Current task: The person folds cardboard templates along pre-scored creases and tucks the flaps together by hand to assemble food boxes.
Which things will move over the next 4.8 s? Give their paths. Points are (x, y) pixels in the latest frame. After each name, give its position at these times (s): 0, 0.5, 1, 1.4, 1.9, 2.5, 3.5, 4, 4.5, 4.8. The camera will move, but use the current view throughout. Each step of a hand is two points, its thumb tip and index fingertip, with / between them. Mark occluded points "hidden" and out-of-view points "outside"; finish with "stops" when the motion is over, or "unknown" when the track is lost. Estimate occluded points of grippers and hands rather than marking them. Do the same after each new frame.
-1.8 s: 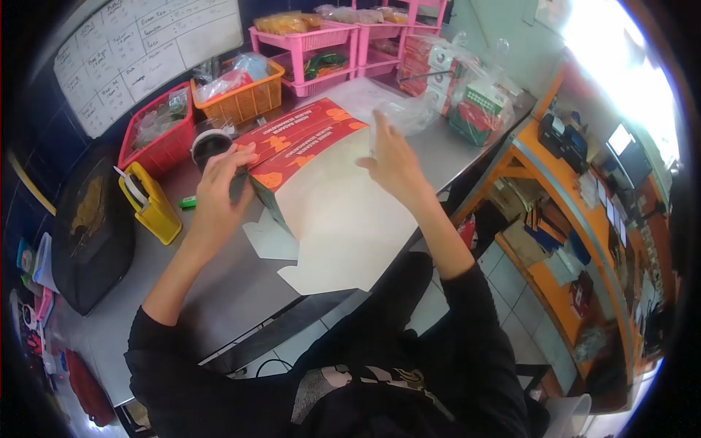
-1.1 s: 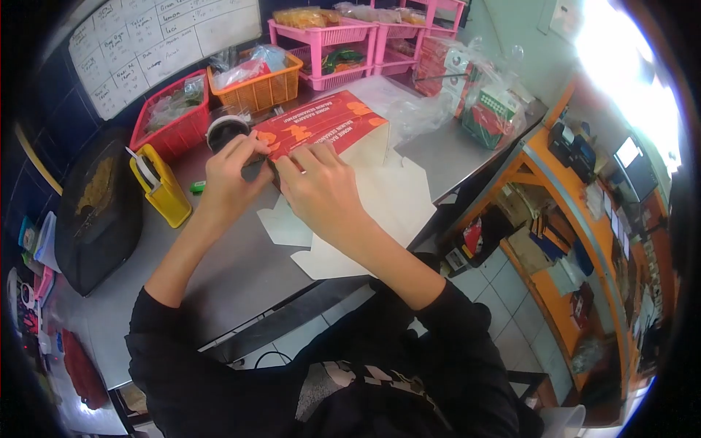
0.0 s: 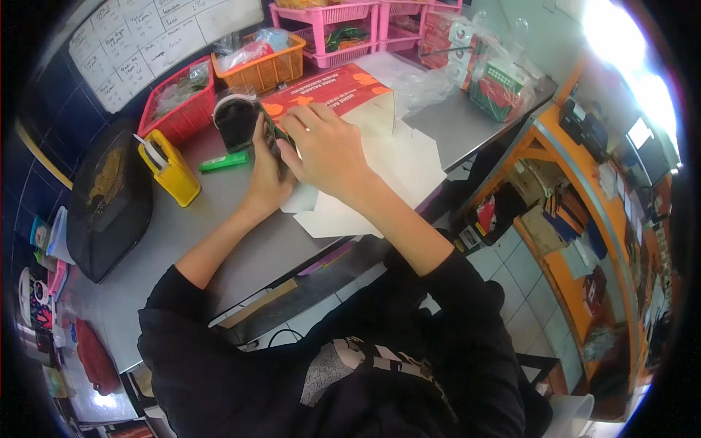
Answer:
red and white cardboard food box: (348, 148) (355, 145) (352, 149) (337, 160) (342, 165) (338, 159) (348, 153) stops
stack of nested red cardboard boxes: (312, 85) (312, 85) (312, 85) (316, 86) (334, 86) (336, 82) (342, 80) stops
left hand: (297, 159)/(265, 110) (299, 161)/(269, 114) (302, 163)/(270, 118) (288, 163)/(261, 112) (288, 195)/(273, 121) (296, 176)/(280, 130) (282, 134)/(283, 108) (282, 117)/(280, 112) (287, 119)/(283, 97) (281, 123)/(287, 103)
right hand: (285, 143)/(288, 125) (311, 180)/(319, 164) (305, 183)/(308, 171) (318, 169)/(331, 159) (392, 163)/(388, 119) (391, 157)/(392, 110) (401, 112)/(389, 93) (397, 102)/(392, 90) (389, 103)/(387, 94) (386, 104)/(386, 86)

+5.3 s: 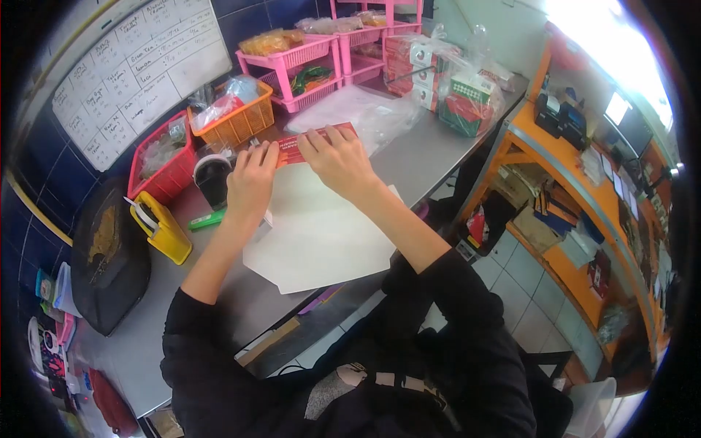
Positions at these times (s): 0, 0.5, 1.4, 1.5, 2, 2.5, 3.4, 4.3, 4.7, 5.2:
red and white cardboard food box: (318, 206) (322, 203) (323, 197) (323, 195) (330, 202) (331, 198) (331, 198) (335, 219) (331, 225) (326, 215)
stack of nested red cardboard boxes: (301, 140) (310, 136) (310, 133) (311, 132) (315, 136) (315, 133) (311, 136) (316, 153) (323, 149) (312, 146)
left hand: (271, 162)/(275, 145) (269, 166)/(268, 138) (284, 213)/(272, 186) (284, 212)/(272, 188) (274, 177)/(268, 148) (250, 147)/(256, 143) (276, 136)/(290, 145) (298, 257)/(261, 182) (305, 258)/(257, 188) (297, 247)/(258, 180)
right hand: (313, 153)/(310, 138) (359, 147)/(357, 126) (368, 192)/(372, 162) (371, 191)/(373, 162) (369, 150)/(372, 120) (385, 119)/(378, 112) (345, 114)/(336, 130) (363, 179)/(360, 163) (364, 174)/(372, 182) (369, 189)/(360, 162)

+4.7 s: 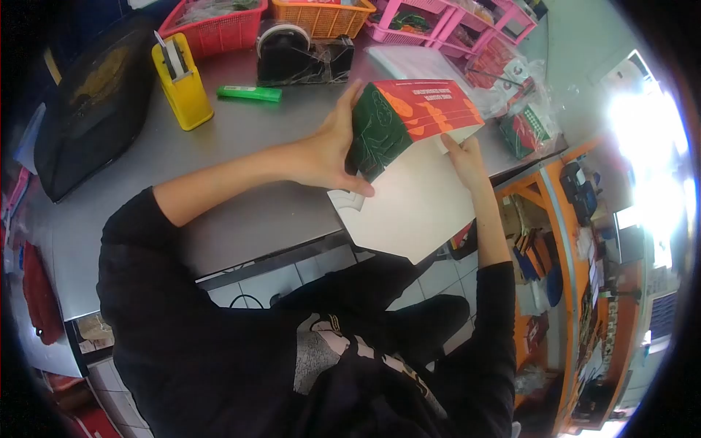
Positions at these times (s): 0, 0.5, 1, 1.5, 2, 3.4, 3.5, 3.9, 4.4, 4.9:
red and white cardboard food box: (407, 164) (402, 152) (343, 184) (343, 184) (343, 184) (343, 184) (343, 184) (343, 184) (343, 184) hidden
red and white cardboard food box: hidden hidden hidden (369, 178) (409, 201) (426, 179) (428, 181) (453, 180) (444, 174) (429, 152)
stack of nested red cardboard boxes: (416, 90) (401, 80) (399, 68) stops
left hand: (371, 184)/(358, 84) (360, 168)/(354, 78) (364, 311)/(384, 301) (357, 171)/(364, 152) (380, 229)/(391, 222) (374, 108)/(418, 90) (374, 108)/(416, 89) (377, 108)/(397, 90) (383, 108)/(392, 90) (364, 116)/(397, 77)
right hand: (442, 135)/(442, 145) (439, 150)/(440, 122) (479, 275)/(478, 267) (428, 279)/(429, 273) (452, 270)/(462, 265) (455, 137)/(464, 135) (463, 141)/(474, 133) (409, 139)/(418, 125) (390, 132)/(399, 118) (406, 158)/(437, 131)

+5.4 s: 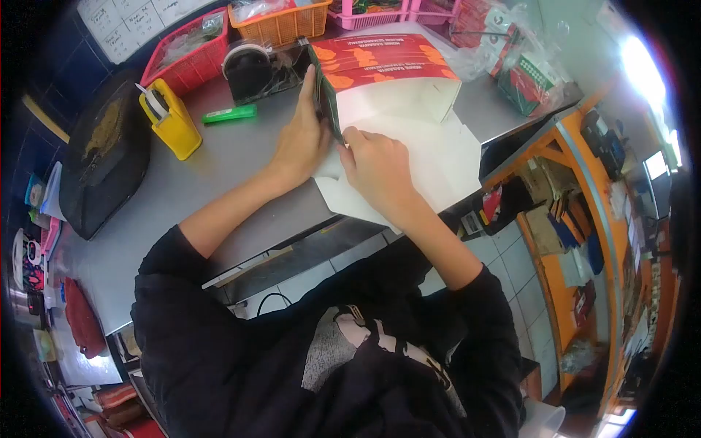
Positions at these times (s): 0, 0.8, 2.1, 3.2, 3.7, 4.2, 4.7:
red and white cardboard food box: (394, 126) (391, 126) (400, 109) (381, 113) (380, 113) (372, 120) (388, 111)
stack of nested red cardboard boxes: (372, 47) (372, 47) (389, 36) (376, 44) (381, 41) (373, 48) (426, 84)
left hand: (325, 128)/(307, 72) (328, 123)/(315, 76) (341, 98)/(331, 27) (332, 123)/(320, 82) (300, 23)/(316, 51) (324, 41)/(335, 52) (371, 262)/(383, 254)
right hand: (343, 147)/(350, 144) (331, 138)/(337, 131) (460, 88)/(468, 46) (433, 118)/(435, 80) (457, 43)/(443, 58) (427, 42)/(402, 53) (466, 267)/(469, 256)

